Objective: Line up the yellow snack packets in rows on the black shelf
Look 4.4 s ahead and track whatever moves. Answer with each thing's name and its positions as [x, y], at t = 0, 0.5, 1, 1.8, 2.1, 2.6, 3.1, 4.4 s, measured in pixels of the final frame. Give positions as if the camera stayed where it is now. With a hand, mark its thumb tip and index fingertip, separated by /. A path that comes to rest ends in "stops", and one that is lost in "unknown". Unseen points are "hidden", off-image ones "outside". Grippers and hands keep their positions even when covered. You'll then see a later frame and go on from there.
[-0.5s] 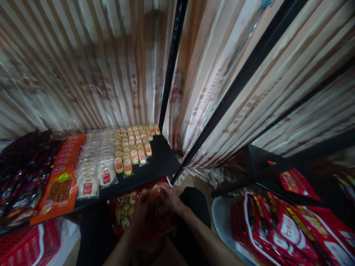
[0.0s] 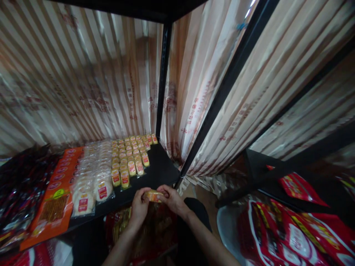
yellow snack packet: [155, 197] [156, 181] [148, 169] [147, 170] [147, 168] [147, 165] stops
left hand: [148, 196]/[150, 190] [152, 179]/[151, 170] [148, 175]/[148, 167] [147, 177]/[148, 169] [146, 179]/[148, 170] [158, 218]/[162, 212] unknown
right hand: [157, 196]/[157, 193] [158, 181]/[157, 178] [151, 169]/[151, 166] stops

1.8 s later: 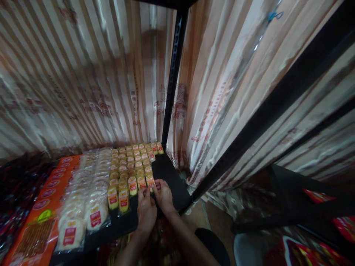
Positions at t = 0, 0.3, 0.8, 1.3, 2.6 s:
left hand: [149, 199]/[151, 188] [149, 203]/[150, 190] [163, 261]/[167, 250] unknown

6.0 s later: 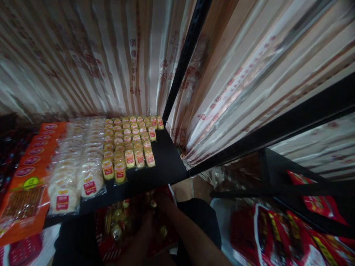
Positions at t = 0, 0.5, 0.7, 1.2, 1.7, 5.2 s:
yellow snack packet: hidden hidden hidden [156, 199] [167, 183] [154, 139]

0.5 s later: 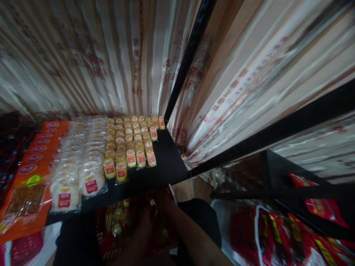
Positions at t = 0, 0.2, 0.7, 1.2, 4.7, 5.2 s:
yellow snack packet: hidden hidden [157, 199] [168, 183] [156, 139] [156, 139]

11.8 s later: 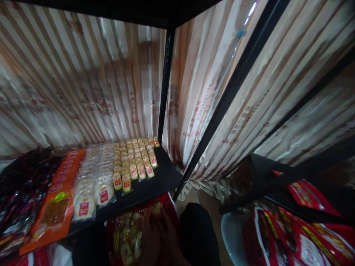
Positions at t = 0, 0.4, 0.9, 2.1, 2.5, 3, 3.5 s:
yellow snack packet: [156, 213] [164, 192] [167, 164] [156, 144] stops
left hand: [156, 220]/[154, 214] [161, 197]/[158, 189] [168, 167]/[170, 163] [151, 146]/[152, 142] [149, 147]/[152, 143] [150, 148]/[152, 145] [160, 159]/[162, 158]
right hand: [157, 220]/[158, 213] [168, 198]/[168, 188] [169, 170]/[168, 163] [156, 147]/[158, 142] [156, 148]/[156, 147] [157, 148]/[155, 147] [161, 159]/[157, 155]

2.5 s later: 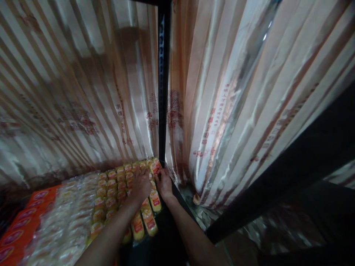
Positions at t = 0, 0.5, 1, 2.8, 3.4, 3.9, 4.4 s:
left hand: [146, 180]/[150, 170] [147, 180]/[151, 173] [163, 206]/[166, 199] unknown
right hand: [157, 175]/[156, 174] [158, 177]/[155, 175] [164, 201]/[159, 193] unknown

